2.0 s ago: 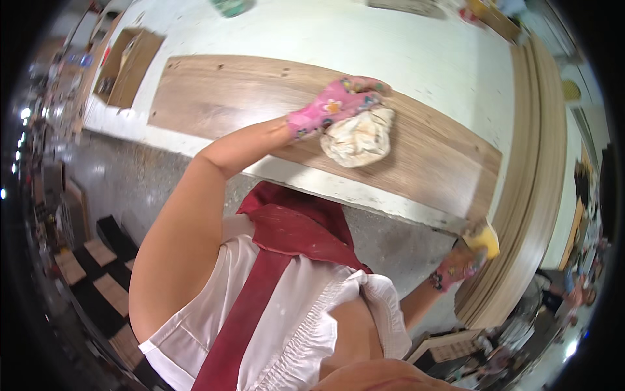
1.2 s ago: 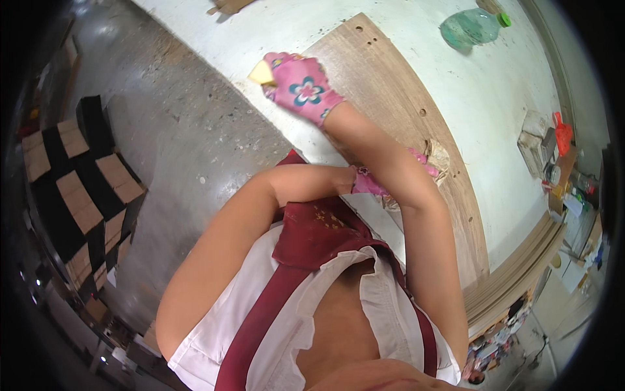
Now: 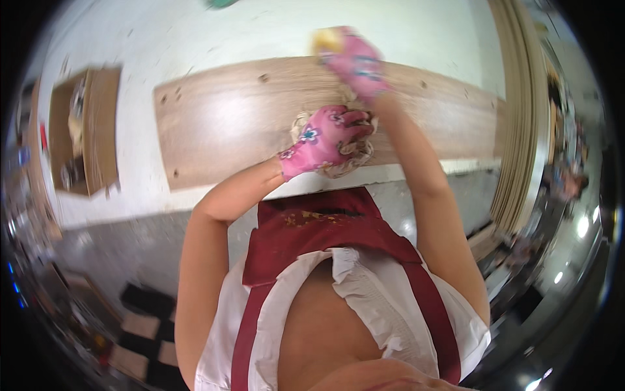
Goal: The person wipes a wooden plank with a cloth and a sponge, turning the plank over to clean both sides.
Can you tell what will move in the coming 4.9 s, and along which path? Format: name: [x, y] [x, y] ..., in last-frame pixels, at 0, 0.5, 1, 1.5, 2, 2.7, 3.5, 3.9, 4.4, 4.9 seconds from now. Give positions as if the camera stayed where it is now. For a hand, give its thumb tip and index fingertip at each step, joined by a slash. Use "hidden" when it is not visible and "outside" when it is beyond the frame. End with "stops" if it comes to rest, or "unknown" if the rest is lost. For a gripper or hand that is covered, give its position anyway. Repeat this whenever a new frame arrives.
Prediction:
crumpled off-white cloth: [335, 139] [340, 115] [399, 95] [395, 95] [393, 95] [391, 96] [390, 89] [391, 89] [403, 95] [370, 95]
yellow sponge: [328, 41] [458, 66] [458, 61] [499, 89] [479, 72] [497, 90] [470, 151] [485, 153] [460, 154] [452, 156]
left hand: [353, 149]/[368, 127] [339, 134]/[363, 115] [394, 108]/[416, 97] [385, 109]/[405, 96] [383, 106]/[404, 94] [380, 106]/[401, 94] [380, 98]/[400, 86] [381, 97]/[401, 85] [387, 100]/[410, 90] [370, 99]/[390, 88]
right hand: [321, 50]/[330, 44] [451, 65]/[459, 67] [460, 74]/[463, 72] [502, 91]/[501, 89] [476, 74]/[476, 75] [501, 90]/[499, 94] [468, 148]/[472, 151] [482, 150]/[483, 154] [456, 148]/[464, 149] [446, 155]/[452, 156]

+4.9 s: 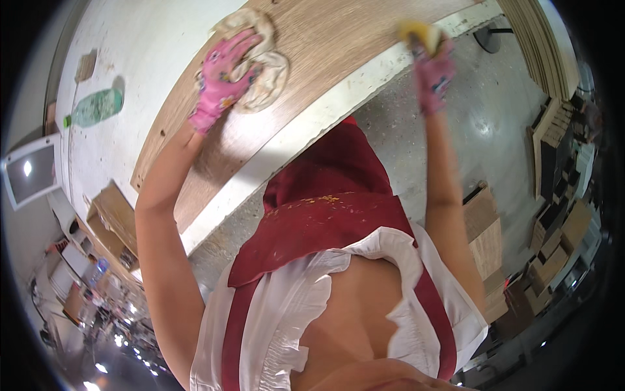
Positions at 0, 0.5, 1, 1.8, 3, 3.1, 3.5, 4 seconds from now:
crumpled off-white cloth: [252, 61] [174, 143] [183, 145] [170, 176] [220, 71] [266, 21] outside outside
yellow sponge: [419, 35] [268, 153] [236, 182] [321, 35] [405, 3] [388, 5] [384, 14] [391, 16]
left hand: [259, 63]/[261, 38] [174, 141]/[162, 123] [182, 133]/[163, 117] [172, 175]/[162, 164] [215, 58]/[211, 44] [267, 6]/outside outside [483, 0]/outside
right hand: [406, 40]/[422, 36] [275, 158]/[274, 135] [239, 193]/[231, 173] [315, 41]/[334, 23] [405, 6]/outside [396, 13]/outside [386, 26]/[381, 0] [392, 30]/[383, 0]

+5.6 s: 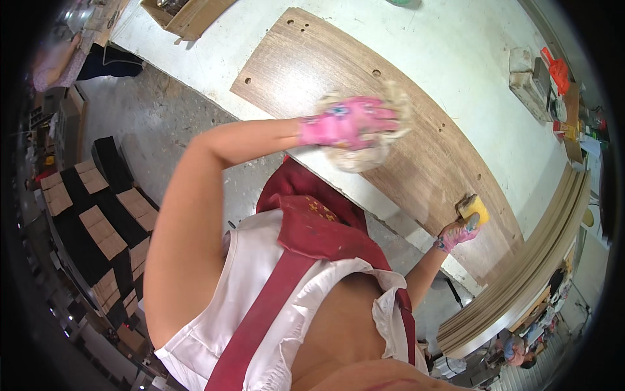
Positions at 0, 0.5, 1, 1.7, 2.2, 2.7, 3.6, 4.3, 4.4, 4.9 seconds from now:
crumpled off-white cloth: [362, 128] [289, 31] [265, 34] [232, 30] [178, 2] [161, 76] [325, 128] [330, 138] [330, 139] [321, 139]
yellow sponge: [473, 209] [471, 208] [510, 209] [520, 241] [529, 274] [479, 317] [401, 114] [225, 42] outside [305, 19]
long wooden plank: [395, 142] [395, 142] [395, 142] [377, 145] [400, 124] [368, 177] [387, 140] stops
left hand: [374, 136]/[394, 123] [290, 20]/[294, 5] [253, 37]/[263, 19] [234, 22]/[236, 18] outside [159, 81]/[171, 71] [344, 142]/[355, 123] [352, 145]/[362, 130] [355, 145]/[365, 130] [341, 148]/[357, 135]
right hand: [478, 214]/[481, 208] [475, 213]/[480, 209] [506, 212]/[512, 211] [520, 242]/[513, 248] [529, 281]/[531, 271] [491, 311]/[492, 307] [402, 116]/[408, 100] [231, 46]/[240, 41] [256, 7]/[270, 4] [302, 28]/[318, 25]

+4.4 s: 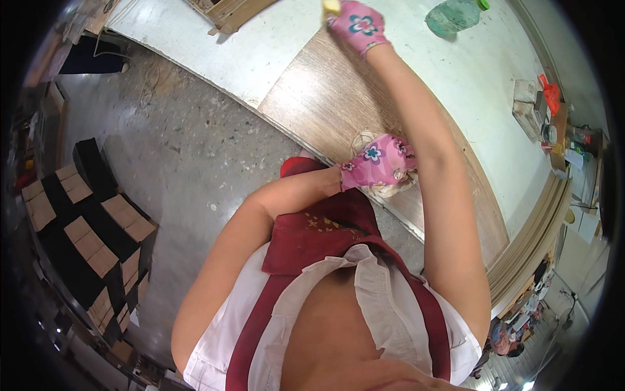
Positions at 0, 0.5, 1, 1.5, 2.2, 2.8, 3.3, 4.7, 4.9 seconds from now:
crumpled off-white cloth: [381, 166] [377, 168] [404, 178] [403, 176] [448, 190] [453, 192] [453, 189] [457, 196] [455, 199]
yellow sponge: [332, 8] [374, 44] [447, 124] [498, 217] [503, 243] [467, 280] [453, 264] [443, 251] [388, 217]
left hand: [405, 174]/[414, 161] [395, 177]/[409, 166] [413, 195]/[431, 196] [391, 178]/[412, 181] [438, 188]/[455, 194] [449, 190]/[463, 195] [449, 188]/[462, 189] [461, 202]/[473, 204] [458, 199]/[472, 204]
right hand: [325, 18]/[335, 17] [372, 53]/[382, 52] [445, 138]/[453, 137] [495, 218]/[498, 220] [505, 245]/[504, 245] [467, 281]/[467, 287] [449, 262]/[457, 268] [440, 251]/[442, 252] [383, 221]/[399, 217]

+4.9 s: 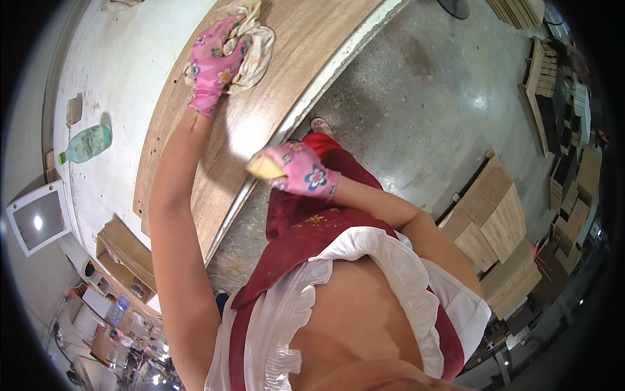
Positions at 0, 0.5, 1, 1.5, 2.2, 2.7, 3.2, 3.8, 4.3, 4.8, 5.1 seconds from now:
crumpled off-white cloth: [240, 49] [161, 202] [166, 212] [173, 215] [166, 209] [233, 190] [313, 51] outside outside [352, 2] [276, 107]
yellow sponge: [264, 166] [370, 4] [232, 215] [207, 270] [297, 117] [353, 157] [390, 116] [409, 103] [416, 114] [418, 14] outside
long wooden plank: [264, 64] [264, 64] [264, 64] [264, 64] [264, 64] [234, 76] [250, 39] [258, 21] [272, 69] stops
left hand: [243, 41]/[240, 19] [161, 201]/[149, 188] [159, 205]/[146, 198] [163, 204]/[147, 195] [162, 207]/[152, 198] [234, 202]/[232, 179] [302, 56]/[321, 28] outside outside [353, 12]/outside [271, 125]/[290, 100]
right hand: [271, 170]/[268, 145] [360, 10]/[373, 1] [234, 219]/[229, 205] [217, 275]/[203, 264] [287, 137]/[308, 117] [354, 157]/[365, 152] [390, 112]/[396, 106] [413, 100]/[413, 100] [419, 109]/[421, 111] [423, 15]/[430, 5] outside

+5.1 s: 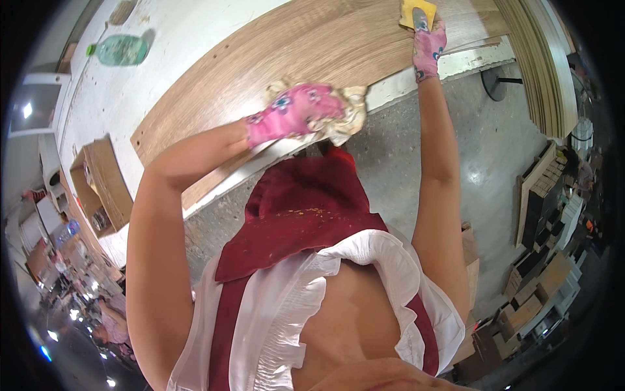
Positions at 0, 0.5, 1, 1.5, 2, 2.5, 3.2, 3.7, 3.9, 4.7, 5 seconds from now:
crumpled off-white cloth: [327, 112] [195, 201] [202, 180] [178, 123] [325, 11] outside [461, 35] [315, 111] [235, 165] [272, 180] [251, 208]
yellow sponge: [417, 13] [425, 10] [422, 11] [427, 22] [393, 31] [424, 27] [449, 65] [446, 58] [378, 32] outside [340, 23]
long wooden plank: [312, 64] [312, 64] [312, 64] [312, 64] [312, 64] [312, 64] [312, 64] [312, 64] [312, 64] [313, 80] [319, 107]
left hand: [314, 125]/[345, 113] [194, 215]/[189, 201] [202, 194]/[193, 173] [169, 124]/[164, 105] [320, 5]/outside outside [465, 45]/[482, 39] [306, 132]/[332, 107] [238, 181]/[239, 157] [238, 168]/[262, 159] [222, 184]/[250, 173]
right hand: [422, 19]/[430, 14] [420, 12]/[433, 8] [423, 11]/[433, 7] [422, 19]/[434, 15] [395, 33]/[405, 23] [423, 40]/[425, 14] [446, 73]/[452, 50] [452, 60]/[449, 42] [389, 31]/[389, 15] outside [348, 21]/[367, 10]

